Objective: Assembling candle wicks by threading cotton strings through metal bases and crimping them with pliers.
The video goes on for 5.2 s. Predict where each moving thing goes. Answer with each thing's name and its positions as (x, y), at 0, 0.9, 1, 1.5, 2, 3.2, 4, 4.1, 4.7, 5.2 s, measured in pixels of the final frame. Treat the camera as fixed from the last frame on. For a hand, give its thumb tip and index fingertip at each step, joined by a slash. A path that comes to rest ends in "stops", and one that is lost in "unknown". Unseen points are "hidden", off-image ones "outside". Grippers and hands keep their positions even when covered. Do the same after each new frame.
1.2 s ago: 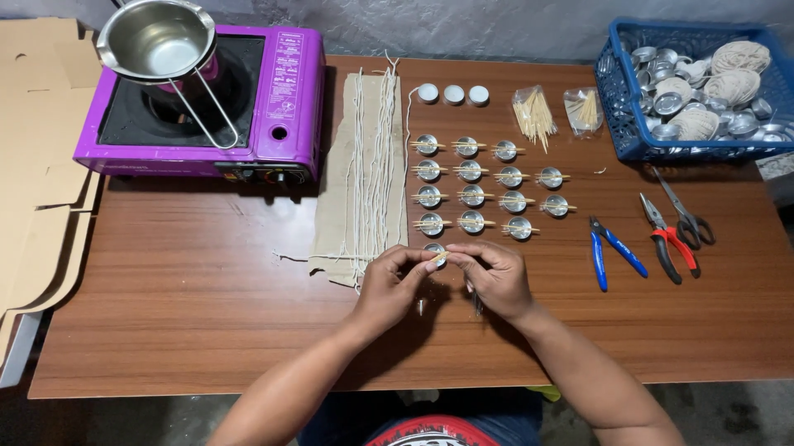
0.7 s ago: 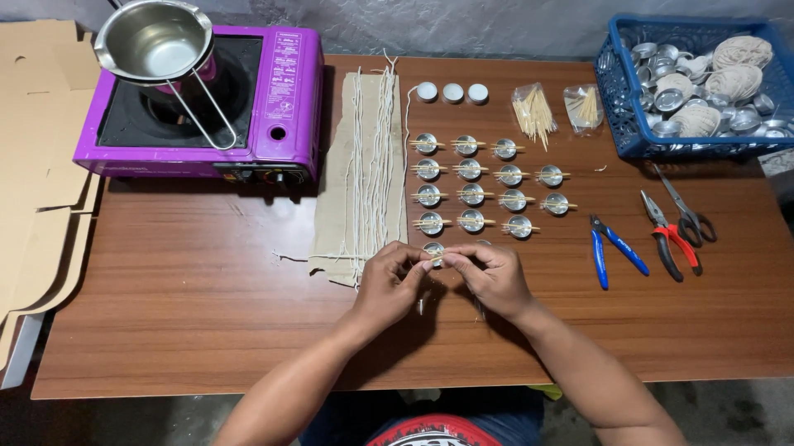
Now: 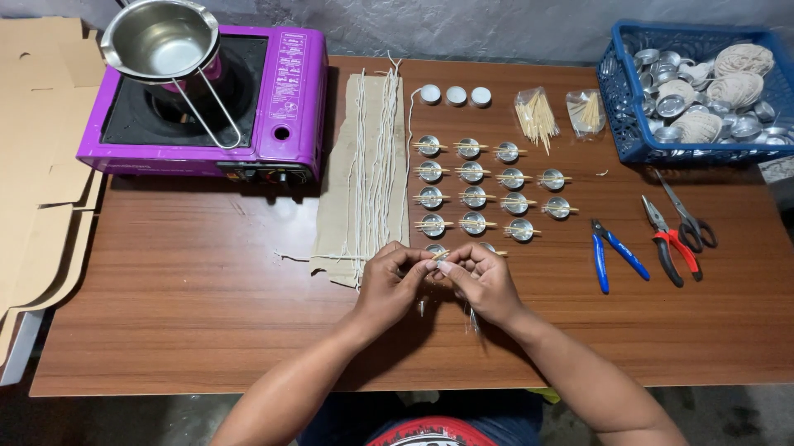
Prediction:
wooden toothpick pair with thin thread: (438, 258) (440, 258) (440, 258) (438, 266) (439, 286) (442, 291) (436, 271) (437, 271) (438, 272) (433, 280)
left hand: (432, 262)/(431, 255) (435, 262)/(433, 255) (434, 263)/(433, 256) (435, 270)/(434, 267) (435, 285)/(432, 285) (430, 294)/(430, 295) (428, 272)/(432, 267) (434, 274)/(437, 269) (436, 276)/(439, 269) (438, 283)/(440, 276)
right hand: (441, 263)/(441, 258) (436, 272)/(437, 265) (437, 274)/(438, 266) (439, 276)/(439, 274) (442, 280)/(438, 282) (446, 293)/(444, 290) (440, 275)/(436, 274) (439, 276)/(435, 274) (442, 282)/(442, 282) (440, 287)/(437, 288)

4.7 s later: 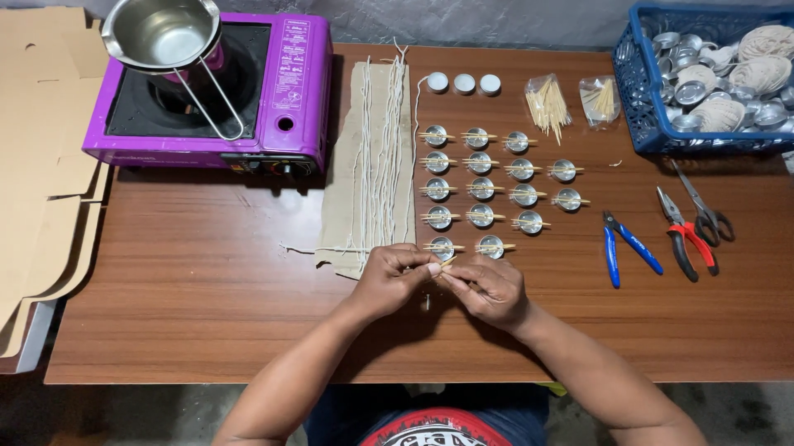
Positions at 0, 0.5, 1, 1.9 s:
wooden toothpick pair with thin thread: (443, 265) (438, 272) (446, 264) (439, 284)
right hand: (446, 275)/(447, 275) (445, 280)/(441, 281) (451, 267)/(451, 254) (444, 276)/(445, 269)

